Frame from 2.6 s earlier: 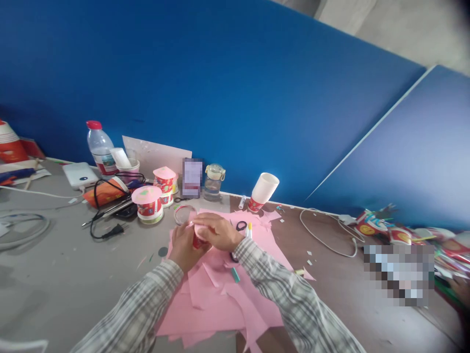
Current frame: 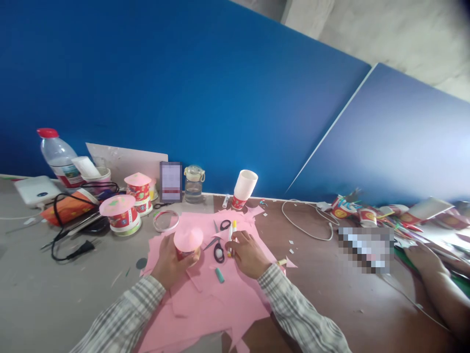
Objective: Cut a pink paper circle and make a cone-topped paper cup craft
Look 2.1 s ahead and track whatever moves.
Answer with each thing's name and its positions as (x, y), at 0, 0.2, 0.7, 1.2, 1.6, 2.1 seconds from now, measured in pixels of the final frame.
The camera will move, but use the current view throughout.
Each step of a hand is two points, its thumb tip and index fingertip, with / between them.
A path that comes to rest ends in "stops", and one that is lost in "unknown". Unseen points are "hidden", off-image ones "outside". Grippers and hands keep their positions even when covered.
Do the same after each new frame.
white marker with yellow end: (230, 235) (230, 235) (235, 244) (231, 251) (232, 259) (241, 244)
right hand: (235, 253)/(224, 249) (233, 255)/(225, 250) (234, 250)/(231, 251) (239, 257)/(235, 255) (232, 261)/(233, 259) (231, 246)/(227, 235)

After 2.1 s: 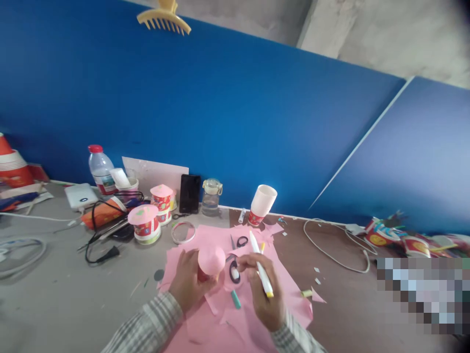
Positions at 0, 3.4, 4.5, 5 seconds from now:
white marker with yellow end: (261, 266) (265, 255) (272, 263) (256, 270)
left hand: (213, 277)/(208, 253) (191, 197)/(190, 188) (188, 266)/(187, 247) (214, 278)/(210, 245)
right hand: (250, 268)/(246, 254) (254, 261)/(257, 246) (266, 267)/(264, 253) (261, 275)/(249, 261)

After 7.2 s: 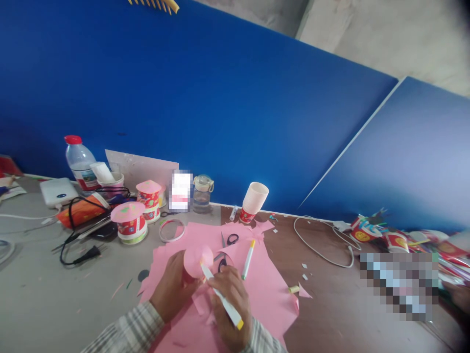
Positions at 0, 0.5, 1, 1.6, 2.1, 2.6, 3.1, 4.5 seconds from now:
white marker with yellow end: (222, 295) (224, 296) (223, 298) (233, 293) (229, 303) (227, 309) (229, 304) (216, 311)
right hand: (213, 292)/(208, 284) (215, 293)/(210, 285) (214, 295)/(209, 287) (226, 290)/(219, 287) (220, 297)/(215, 293) (216, 303)/(212, 297) (218, 295)/(213, 292) (207, 305)/(201, 295)

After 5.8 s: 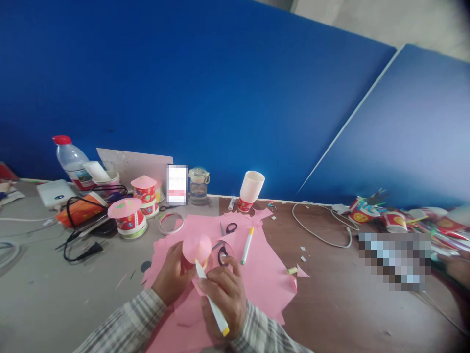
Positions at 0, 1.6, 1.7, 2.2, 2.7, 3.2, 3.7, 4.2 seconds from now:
right hand: (202, 295)/(197, 286) (203, 291)/(196, 282) (203, 292)/(194, 283) (204, 290)/(196, 281) (206, 289)/(196, 279) (207, 304)/(201, 285) (206, 297)/(198, 281) (209, 305)/(198, 285)

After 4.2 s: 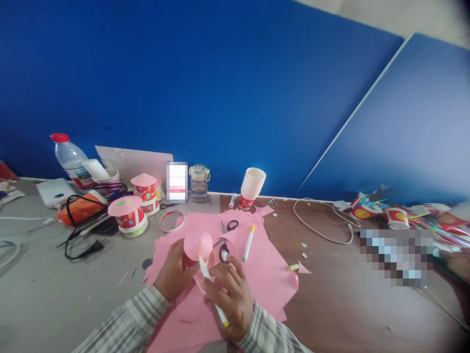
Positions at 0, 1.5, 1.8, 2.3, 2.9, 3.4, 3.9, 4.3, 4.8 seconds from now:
white marker with yellow end: (214, 291) (213, 292) (214, 292) (216, 292) (225, 285) (220, 289) (219, 286) (219, 287) (216, 290)
left hand: (199, 262)/(197, 242) (197, 261)/(197, 242) (198, 262)/(196, 240) (200, 261)/(196, 241) (199, 261)/(193, 233) (201, 261)/(196, 238) stops
right hand: (211, 301)/(200, 282) (210, 301)/(201, 281) (211, 297)/(203, 281) (214, 296)/(204, 281) (220, 285)/(212, 272) (214, 289)/(207, 274) (213, 285)/(206, 272) (213, 284)/(206, 273) (211, 290)/(204, 278)

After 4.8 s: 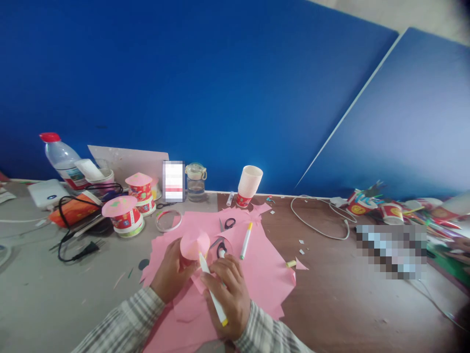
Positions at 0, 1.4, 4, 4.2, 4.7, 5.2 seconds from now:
right hand: (208, 289)/(200, 278) (208, 286)/(201, 276) (214, 283)/(208, 270) (213, 283)/(207, 270) (208, 284)/(201, 273) (207, 278)/(200, 268)

